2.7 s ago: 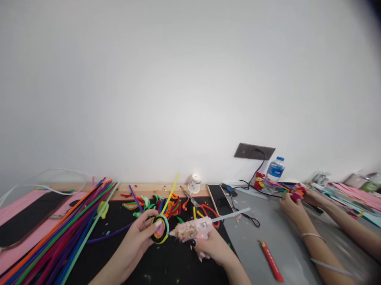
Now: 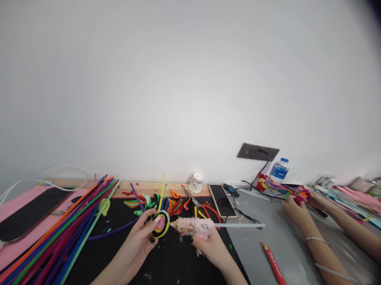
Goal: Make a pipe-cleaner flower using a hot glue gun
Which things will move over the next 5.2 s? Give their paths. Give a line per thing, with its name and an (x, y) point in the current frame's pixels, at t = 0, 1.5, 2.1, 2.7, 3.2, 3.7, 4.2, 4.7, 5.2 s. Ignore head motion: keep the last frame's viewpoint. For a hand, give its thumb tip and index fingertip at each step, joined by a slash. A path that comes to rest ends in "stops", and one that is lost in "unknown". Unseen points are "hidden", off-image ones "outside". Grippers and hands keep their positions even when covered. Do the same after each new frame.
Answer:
right hand: (188, 239)/(185, 225) (189, 243)/(178, 227) (189, 244)/(178, 232) (190, 238)/(183, 224) (188, 238)/(181, 225) (189, 244)/(180, 232) (189, 239)/(182, 226) (188, 238)/(182, 225) (188, 245)/(179, 235)

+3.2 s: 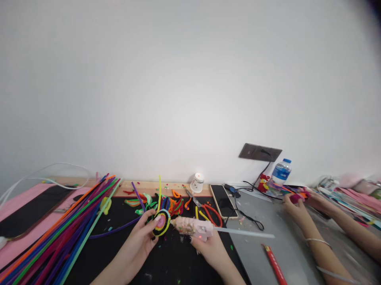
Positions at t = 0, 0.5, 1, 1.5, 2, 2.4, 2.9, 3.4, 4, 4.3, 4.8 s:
pink hot glue gun: (196, 227) (193, 231) (195, 228) (196, 227) (192, 232) (195, 228) (196, 229) (194, 232) (238, 207) (251, 202) (252, 210)
right hand: (189, 239)/(182, 225) (190, 244)/(181, 232) (189, 239)/(183, 226) (189, 238)/(183, 225) (188, 246)/(180, 236) (192, 239)/(189, 235) (192, 238)/(197, 240) (190, 244)/(196, 245) (227, 211)/(224, 213) (241, 209)/(243, 202) (251, 218)/(255, 217)

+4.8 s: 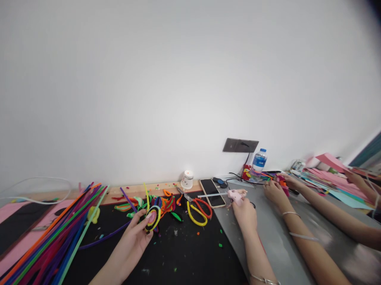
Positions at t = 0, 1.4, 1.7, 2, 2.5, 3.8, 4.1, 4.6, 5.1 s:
multicolored pipe-cleaner coil with yellow outer strand: (153, 218) (163, 231) (161, 228) (158, 224) (157, 223) (153, 219) (152, 218) (151, 217) (148, 215)
left hand: (150, 218)/(147, 211) (163, 221)/(157, 220) (161, 219)/(155, 219) (158, 217)/(152, 216) (156, 216)/(153, 211) (150, 214)/(148, 209) (151, 213)/(147, 209) (150, 213)/(145, 209) (146, 212)/(141, 209)
right hand: (236, 203)/(240, 202) (178, 204)/(177, 207) (177, 207)/(179, 208) (176, 209)/(179, 211) (175, 212)/(179, 213) (170, 219)/(174, 219) (170, 220)/(172, 220) (166, 224)/(168, 225) (163, 225)/(158, 224)

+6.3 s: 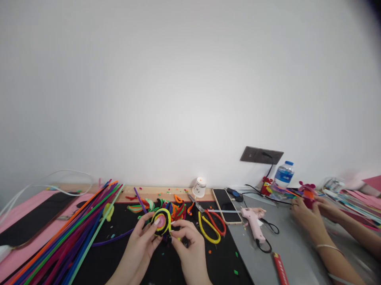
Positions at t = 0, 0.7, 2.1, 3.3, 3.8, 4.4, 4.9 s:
multicolored pipe-cleaner coil with yellow outer strand: (161, 222) (164, 222) (169, 229) (165, 239) (165, 237) (169, 246) (170, 250)
left hand: (161, 220)/(155, 214) (165, 221)/(161, 214) (173, 229)/(167, 215) (167, 230)/(168, 226) (166, 228)/(165, 225) (172, 238)/(172, 236) (172, 242)/(173, 241)
right hand: (174, 239)/(172, 240) (173, 236)/(174, 238) (179, 231)/(183, 233) (176, 238)/(179, 235) (177, 234)/(179, 222) (186, 223)/(188, 229) (185, 223)/(188, 228)

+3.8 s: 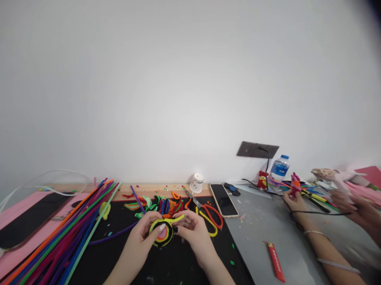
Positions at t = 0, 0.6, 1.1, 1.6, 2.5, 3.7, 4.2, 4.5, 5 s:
multicolored pipe-cleaner coil with yellow outer strand: (162, 233) (166, 241) (167, 245) (164, 238) (162, 235) (166, 227) (167, 227) (166, 229) (163, 237)
left hand: (163, 224)/(162, 221) (169, 233)/(169, 232) (169, 238)/(170, 236) (166, 229)/(167, 224) (162, 226)/(165, 221) (154, 214)/(152, 213) (152, 214)/(149, 226) (153, 214)/(154, 213) (164, 228)/(167, 219)
right hand: (173, 230)/(176, 218) (182, 219)/(185, 224) (182, 219)/(185, 223) (182, 218)/(185, 222) (175, 226)/(180, 228) (177, 229)/(183, 230) (177, 228)/(183, 229) (177, 229)/(182, 229) (173, 234)/(177, 233)

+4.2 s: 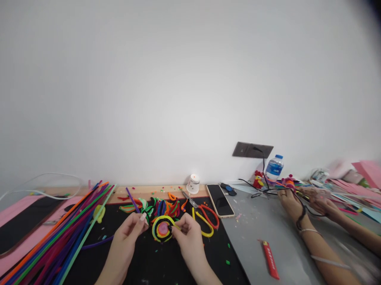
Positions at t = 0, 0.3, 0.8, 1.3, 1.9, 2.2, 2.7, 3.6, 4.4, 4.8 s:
multicolored pipe-cleaner coil with yellow outer strand: (163, 228) (162, 230) (158, 238) (158, 238) (158, 238) (158, 239) (161, 244) (159, 240) stops
pink hot glue gun: (318, 195) (318, 195) (318, 195) (318, 195) (318, 195) (318, 195) (318, 195) (255, 219) (217, 219) (190, 223)
left hand: (147, 215)/(144, 228) (148, 216)/(149, 214) (160, 230)/(163, 221) (160, 229)/(162, 224) (160, 230)/(161, 225) (161, 231)/(161, 227) (164, 236)/(165, 233) (162, 229)/(160, 224) stops
right hand: (173, 229)/(179, 230) (172, 231)/(177, 230) (168, 236)/(173, 234) (168, 229)/(172, 230) (172, 223)/(174, 229) (173, 222)/(175, 228) (177, 218)/(179, 224) (271, 223)/(255, 210) (219, 233)/(212, 224) (189, 234)/(190, 225)

